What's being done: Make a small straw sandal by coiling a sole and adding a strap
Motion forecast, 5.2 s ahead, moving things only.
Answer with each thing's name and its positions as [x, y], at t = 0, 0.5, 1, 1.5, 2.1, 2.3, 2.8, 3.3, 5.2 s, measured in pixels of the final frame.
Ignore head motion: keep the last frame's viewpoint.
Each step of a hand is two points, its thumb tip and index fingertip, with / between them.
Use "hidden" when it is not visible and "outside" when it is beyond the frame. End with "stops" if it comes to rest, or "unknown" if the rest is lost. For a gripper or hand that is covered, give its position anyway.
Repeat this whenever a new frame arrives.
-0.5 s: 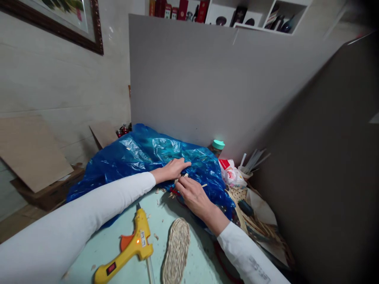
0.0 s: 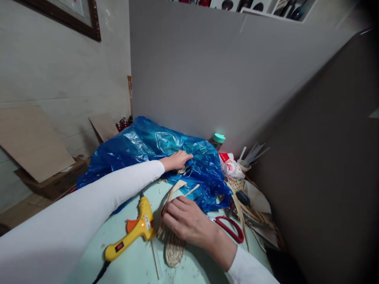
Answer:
wide dried corn husk: [169, 207] [254, 186] [238, 202] [224, 204] [226, 205] [206, 212] [204, 212] [187, 192] hidden
yellow hot glue gun: [139, 226] [139, 226] [139, 226] [139, 226] [143, 220] [141, 221] [134, 217] [128, 212] [126, 221]
thin straw strip: [191, 191] [204, 239] stops
red cord: [179, 202] [179, 202] [179, 202] [179, 202] [179, 202] [179, 202] [179, 202] [176, 202] [188, 202]
blue plastic bag: [156, 156] [156, 158] [163, 169] stops
right hand: [166, 217]/[170, 222] [268, 188]/[265, 187] [255, 191]/[255, 197] [208, 221]/[208, 217] [221, 221]/[218, 215] [198, 227]/[202, 226] [199, 229]/[200, 226] [187, 209]/[191, 209] unknown

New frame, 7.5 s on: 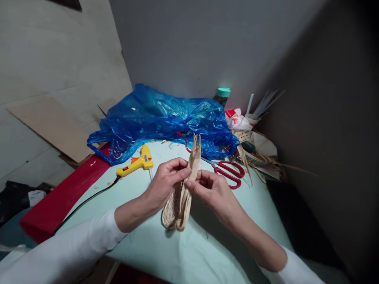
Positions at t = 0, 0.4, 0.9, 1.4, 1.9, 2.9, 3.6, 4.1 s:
wide dried corn husk: [188, 185] [200, 180] [199, 173] [210, 147] [190, 134] [203, 156] [211, 160] [249, 149]
torn corn husk piece: hidden hidden hidden [268, 135] [254, 147] [281, 168] stops
left hand: [193, 170]/[189, 170] [195, 169]/[197, 170] [204, 176]/[200, 171] [210, 145]/[207, 140] [196, 134]/[191, 131] [209, 159]/[202, 155] [199, 166]/[195, 160] [191, 160]/[191, 160]
right hand: [185, 180]/[192, 187] [198, 178]/[196, 179] [199, 171]/[199, 171] [245, 148]/[245, 150] [247, 145]/[241, 149] [219, 158]/[218, 162] [241, 148]/[237, 161] [280, 140]/[279, 159]

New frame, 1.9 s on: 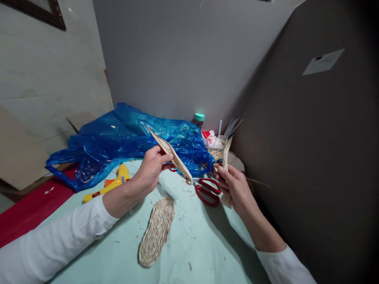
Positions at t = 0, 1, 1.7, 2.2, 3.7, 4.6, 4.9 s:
wide dried corn husk: [172, 155] [184, 175] [192, 180] [223, 167] [188, 206] stops
torn corn husk piece: [226, 166] [248, 182] stops
left hand: [177, 155]/[173, 152] [190, 179]/[183, 175] [181, 186]/[177, 180] [173, 181]/[173, 181] [191, 196]/[184, 195] [189, 194]/[189, 195] [187, 195]/[187, 197]
right hand: [220, 164]/[217, 167] [198, 177]/[198, 181] [216, 167]/[214, 179] [243, 160]/[245, 176] [188, 189]/[185, 188] [185, 193]/[188, 190] [185, 194]/[188, 190]

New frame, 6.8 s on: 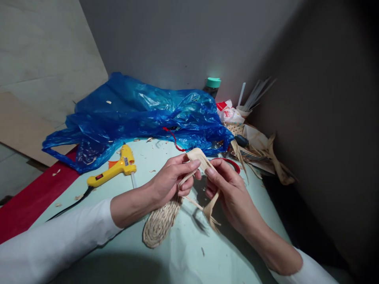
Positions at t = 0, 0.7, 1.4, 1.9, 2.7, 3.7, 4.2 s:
wide dried corn husk: [203, 167] [181, 147] [200, 191] [203, 186] [198, 171] [196, 172] [195, 172]
left hand: [202, 162]/[200, 168] [176, 136]/[172, 145] [212, 180]/[215, 164] [209, 188]/[206, 190] [200, 178]/[205, 174] [205, 178]/[205, 171] [204, 179]/[205, 172]
right hand: [206, 168]/[208, 172] [200, 179]/[196, 183] [206, 172]/[209, 175] [208, 168]/[212, 170] [199, 179]/[204, 178] stops

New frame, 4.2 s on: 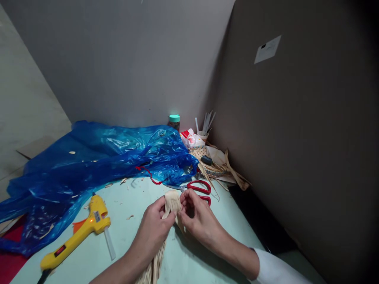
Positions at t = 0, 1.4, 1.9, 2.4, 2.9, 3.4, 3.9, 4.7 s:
wide dried corn husk: [172, 205] [174, 205] [173, 203] [176, 205] [176, 204] [170, 201] [155, 188] [171, 204]
left hand: [180, 210]/[181, 201] [179, 213]/[179, 210] [180, 208]/[180, 205] [178, 212]/[182, 208] [181, 207]/[181, 207] [176, 196]/[175, 202] [157, 180]/[154, 184] [175, 197]/[175, 205]
right hand: [178, 213]/[181, 206] [179, 215]/[183, 210] [180, 210]/[187, 203] [179, 214]/[185, 207] [183, 213]/[184, 205] [180, 213]/[173, 202] [191, 206]/[185, 210] [175, 217]/[177, 210]

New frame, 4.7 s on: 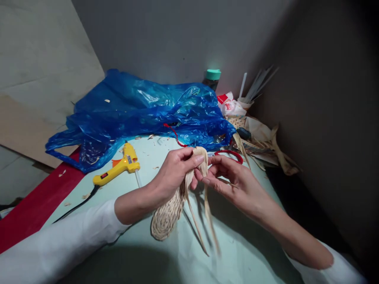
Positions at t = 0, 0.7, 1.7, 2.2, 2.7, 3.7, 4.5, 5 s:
wide dried corn husk: [201, 164] [192, 161] [204, 176] [203, 169] [203, 169] [212, 165] [236, 167] [211, 173]
left hand: [206, 158]/[204, 167] [199, 157]/[201, 160] [210, 166]/[215, 169] [207, 165]/[203, 167] [201, 159]/[202, 166] [209, 167]/[209, 163] [209, 171]/[219, 159] [215, 164]/[219, 158]
right hand: [204, 178]/[205, 172] [213, 169]/[214, 181] [201, 179]/[198, 169] [199, 175]/[201, 181] [204, 170]/[215, 193] [210, 166]/[211, 185] [228, 152]/[220, 154] [207, 171]/[207, 172]

